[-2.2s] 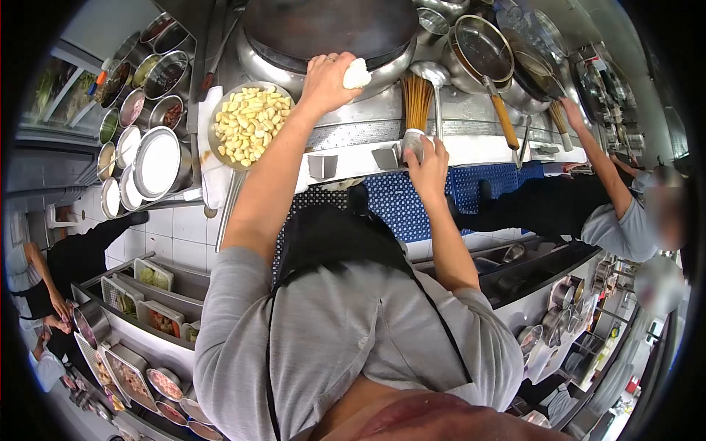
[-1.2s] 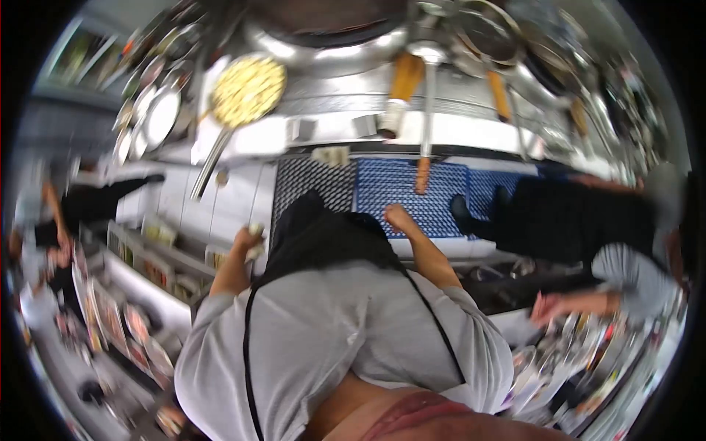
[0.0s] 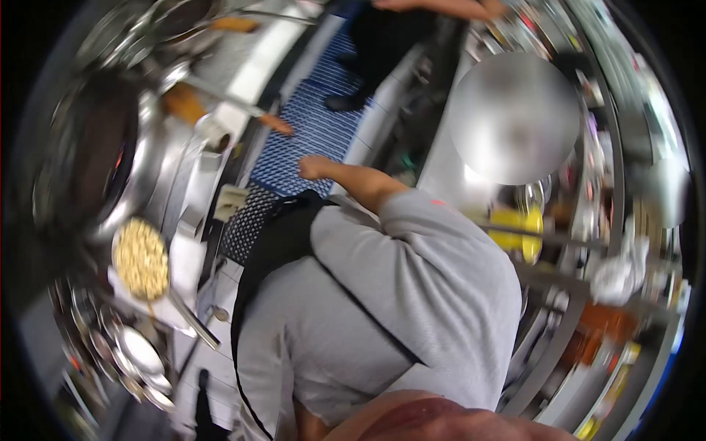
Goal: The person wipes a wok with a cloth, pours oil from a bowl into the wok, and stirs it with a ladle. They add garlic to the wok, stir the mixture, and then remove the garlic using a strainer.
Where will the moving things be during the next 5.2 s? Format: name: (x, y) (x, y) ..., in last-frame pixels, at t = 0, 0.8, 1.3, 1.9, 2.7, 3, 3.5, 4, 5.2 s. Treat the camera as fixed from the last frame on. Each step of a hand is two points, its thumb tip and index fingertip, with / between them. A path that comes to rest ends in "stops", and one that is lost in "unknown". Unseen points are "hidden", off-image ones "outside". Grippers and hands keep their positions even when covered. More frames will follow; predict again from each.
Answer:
folded white cloth: hidden hidden (242, 284) (241, 261) (183, 175) (178, 65) (181, 51) (185, 44) (122, 81)
steel oil bowl: (192, 28) (192, 28) (192, 28) (192, 28) (192, 28) (192, 28) (189, 26) (198, 21) (136, 45)
right hand: (302, 174)/(307, 173) (337, 189)/(341, 190) (289, 197)/(298, 197) (308, 180)/(308, 183) (220, 45)/(220, 49) (220, 14)/(224, 10) (210, 7)/(217, 2) (218, 3)/outside (111, 20)/(116, 16)

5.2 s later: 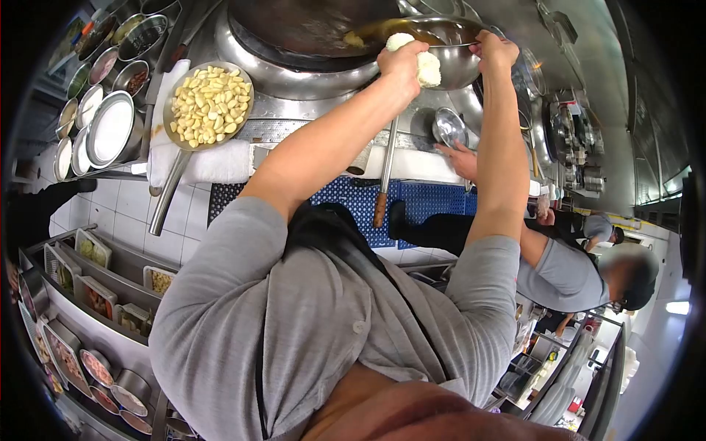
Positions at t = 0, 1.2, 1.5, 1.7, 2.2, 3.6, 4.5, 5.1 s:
folded white cloth: (419, 62) (255, 195) (246, 196) (242, 196) (199, 187) (298, 151) (306, 157) (297, 156)
steel oil bowl: (437, 49) (420, 23) (407, 18) (405, 15) (418, 15) (443, 68) (434, 84) (434, 84)
left hand: (425, 44)/(414, 42) (250, 184)/(268, 175) (238, 184)/(258, 176) (234, 185)/(250, 176) (194, 181)/(194, 169) (318, 161)/(303, 132) (322, 178)/(326, 144) (367, 212)/(376, 198)
right hand: (479, 33)/(483, 37) outside outside outside outside/(473, 2) (488, 72)/(487, 77) (387, 230)/(382, 231) (406, 175)/(402, 170)

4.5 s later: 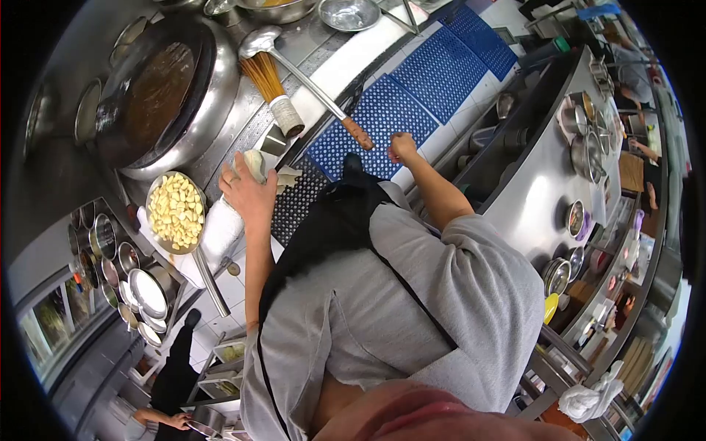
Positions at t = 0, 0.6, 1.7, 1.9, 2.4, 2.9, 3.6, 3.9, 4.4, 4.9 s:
steel oil bowl: (276, 6) (276, 6) (276, 6) (276, 6) (276, 6) (276, 6) outside outside outside (139, 37)
wire mesh strainer: hidden hidden (448, 106) (467, 120) (436, 118) (399, 42) (161, 67) (139, 89) (128, 105) (123, 106)
crumpled pale yellow rag: hidden hidden (468, 205) (468, 205) (450, 218) (427, 85) outside outside outside (114, 24)
left hand: (269, 172)/(238, 154) (331, 152)/(326, 133) (405, 148)/(406, 148) (404, 157)/(403, 157) (394, 159)/(393, 161) (328, 165)/(331, 159) (198, 177)/(204, 172) (192, 174)/(195, 167) (182, 150)/(185, 152) (182, 140)/(182, 138)
right hand: (390, 133)/(388, 138) (365, 74)/(357, 73) (414, 137)/(397, 135) (419, 161)/(409, 161) (447, 214)/(452, 221) (437, 77)/(423, 73) outside outside outside outside

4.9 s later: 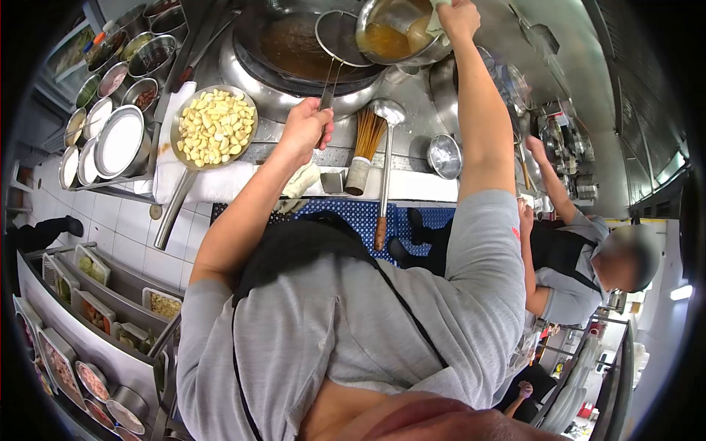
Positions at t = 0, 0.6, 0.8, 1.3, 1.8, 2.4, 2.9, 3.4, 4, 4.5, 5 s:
steel oil bowl: (403, 29) (383, 25) (382, 25) (405, 35) (444, 96) (435, 103) stops
wire mesh strainer: (347, 39) (351, 43) (355, 44) (365, 50) (380, 53) (385, 62) (353, 101) (386, 48) outside outside (359, 45)
crumpled pale yellow rag: (439, 19) (418, 18) (435, 39) (466, 82) (484, 114) (478, 144) (361, 249) (361, 239) hidden hidden (357, 286)
left hand: (332, 112)/(330, 110) (337, 113)/(337, 115) (337, 117)/(337, 120) (332, 124)/(333, 124) (336, 129)/(338, 126) (339, 127)/(341, 125) (336, 134)/(338, 132) (336, 113)/(339, 112) outside outside (282, 136)/(290, 123)
right hand: (447, 2)/(453, 4) outside outside (441, 26)/(447, 13) (473, 106)/(478, 111) (471, 137)/(471, 138) (339, 236)/(335, 235) (345, 232)/(348, 232) (371, 271)/(372, 276) (369, 271)/(371, 274) (345, 277)/(349, 276)

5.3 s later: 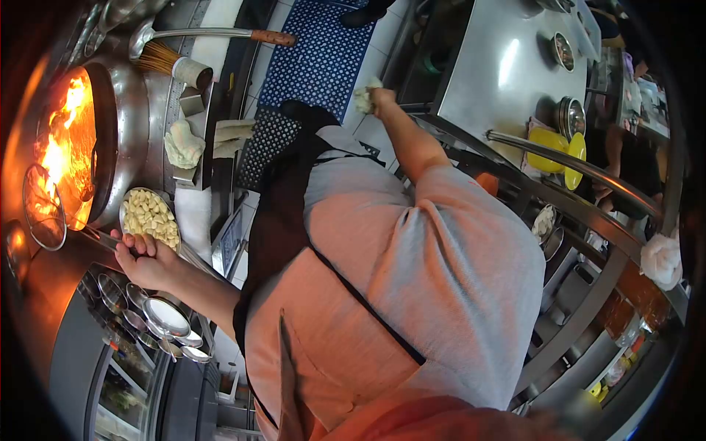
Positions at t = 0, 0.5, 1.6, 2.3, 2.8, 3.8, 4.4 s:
wire mesh strainer: (44, 206) (30, 210) hidden hidden outside hidden hidden
left hand: (117, 246)/(115, 231) (98, 230)/(102, 218) (150, 268)/(155, 257) (241, 177)/(245, 178) (263, 186)/(262, 186) (239, 190)/(244, 194) (247, 181)/(250, 188)
right hand: (368, 86)/(369, 91) (363, 66)/(361, 74) unknown

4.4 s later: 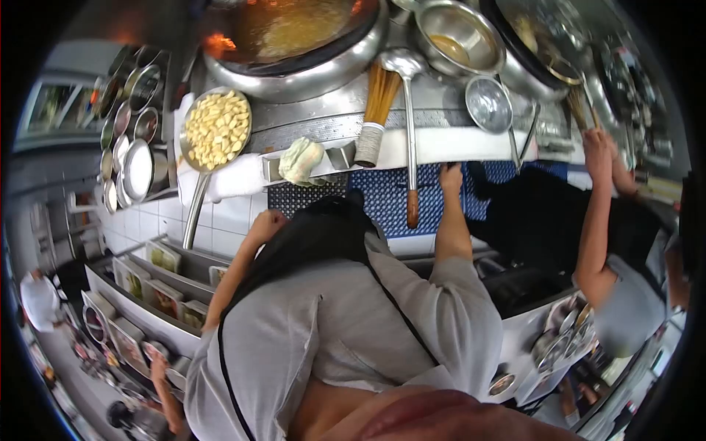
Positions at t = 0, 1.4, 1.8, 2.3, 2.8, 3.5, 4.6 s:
long steel ladle with wooden grip: (410, 135) (410, 135) (410, 135) (423, 128) outside (374, 55) (330, 16)
right hand: (443, 161)/(456, 161) (598, 116)/(591, 103) unknown

